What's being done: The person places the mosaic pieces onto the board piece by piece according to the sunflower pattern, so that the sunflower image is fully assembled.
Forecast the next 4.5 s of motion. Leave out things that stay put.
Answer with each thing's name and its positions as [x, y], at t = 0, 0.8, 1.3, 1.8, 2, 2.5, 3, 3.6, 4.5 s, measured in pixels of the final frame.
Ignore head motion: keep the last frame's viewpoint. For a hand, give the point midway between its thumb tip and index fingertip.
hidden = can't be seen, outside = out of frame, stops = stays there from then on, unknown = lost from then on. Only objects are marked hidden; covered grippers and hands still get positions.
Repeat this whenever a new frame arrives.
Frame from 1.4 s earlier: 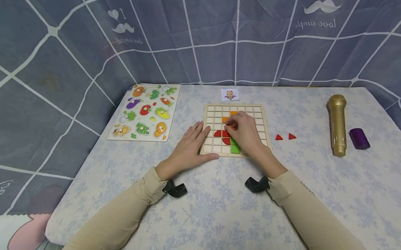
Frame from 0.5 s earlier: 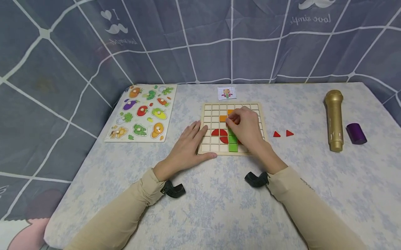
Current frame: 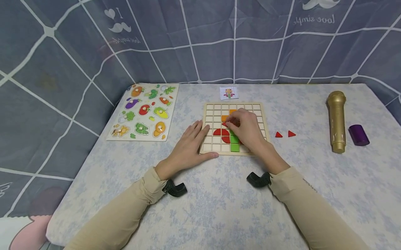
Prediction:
small red triangle mosaic piece: [291, 134] [291, 134] [291, 133] [291, 132] [292, 131] [288, 127] [252, 110] [240, 112] [241, 113]
right hand: [224, 123] [224, 124] [257, 121] [286, 133] [287, 133] [285, 129] [250, 113] [239, 112] [262, 114]

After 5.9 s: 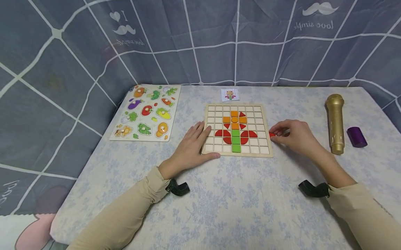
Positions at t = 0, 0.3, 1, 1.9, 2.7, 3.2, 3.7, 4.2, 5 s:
small red triangle mosaic piece: [273, 135] [273, 135] [241, 114] [226, 113] stops
right hand: [269, 136] [270, 137] [239, 114] [224, 112] [226, 112] [223, 119] [227, 123] [225, 127] [223, 142]

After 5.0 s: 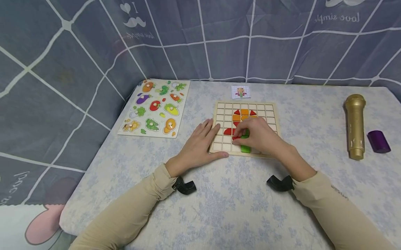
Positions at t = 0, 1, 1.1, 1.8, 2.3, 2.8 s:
right hand: [233, 141] [248, 130] [256, 133] [251, 144] [249, 139] [252, 137]

